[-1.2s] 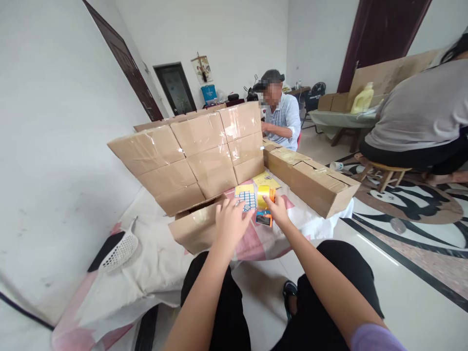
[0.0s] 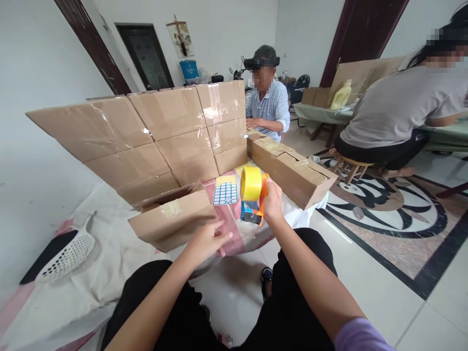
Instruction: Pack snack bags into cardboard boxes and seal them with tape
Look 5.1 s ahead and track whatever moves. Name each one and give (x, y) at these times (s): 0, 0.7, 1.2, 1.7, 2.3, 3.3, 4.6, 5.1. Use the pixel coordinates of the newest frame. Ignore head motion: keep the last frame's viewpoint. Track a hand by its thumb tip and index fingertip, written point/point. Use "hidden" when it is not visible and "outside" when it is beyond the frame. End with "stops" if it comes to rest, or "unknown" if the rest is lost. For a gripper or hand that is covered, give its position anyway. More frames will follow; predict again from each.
orange and blue tape dispenser with yellow tape roll: (253, 193) (249, 213) (253, 193) (294, 206) (253, 200) stops
small brown cardboard box: (174, 216) (174, 216) (174, 216) (174, 216) (174, 216) (174, 218) (186, 221) (424, 233)
left hand: (231, 230)/(227, 219) (236, 227)/(232, 209) (242, 238)/(241, 247) (222, 231)/(221, 245) (209, 231)/(214, 240) (160, 212)/(170, 209) (178, 231)/(186, 219) (178, 232)/(183, 218)
right hand: (268, 181)/(260, 187) (254, 201)/(245, 203) (250, 184)/(249, 186) (284, 184)/(270, 191) (243, 194)/(254, 189) (149, 210)/(164, 216) (204, 249)/(211, 205) (433, 287)/outside

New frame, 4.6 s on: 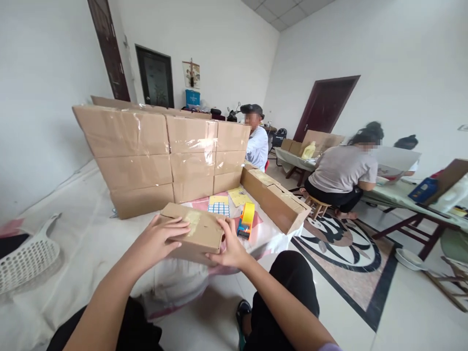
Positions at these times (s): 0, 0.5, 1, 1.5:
small brown cardboard box: (192, 232) (367, 249) (313, 231) (301, 224)
left hand: (184, 241)/(192, 230) (196, 237)/(206, 224) (209, 239)/(216, 228) (211, 243)/(216, 234)
right hand: (208, 261)/(219, 218) (374, 283)/(421, 264) (321, 247)/(343, 233) (307, 238)/(326, 223)

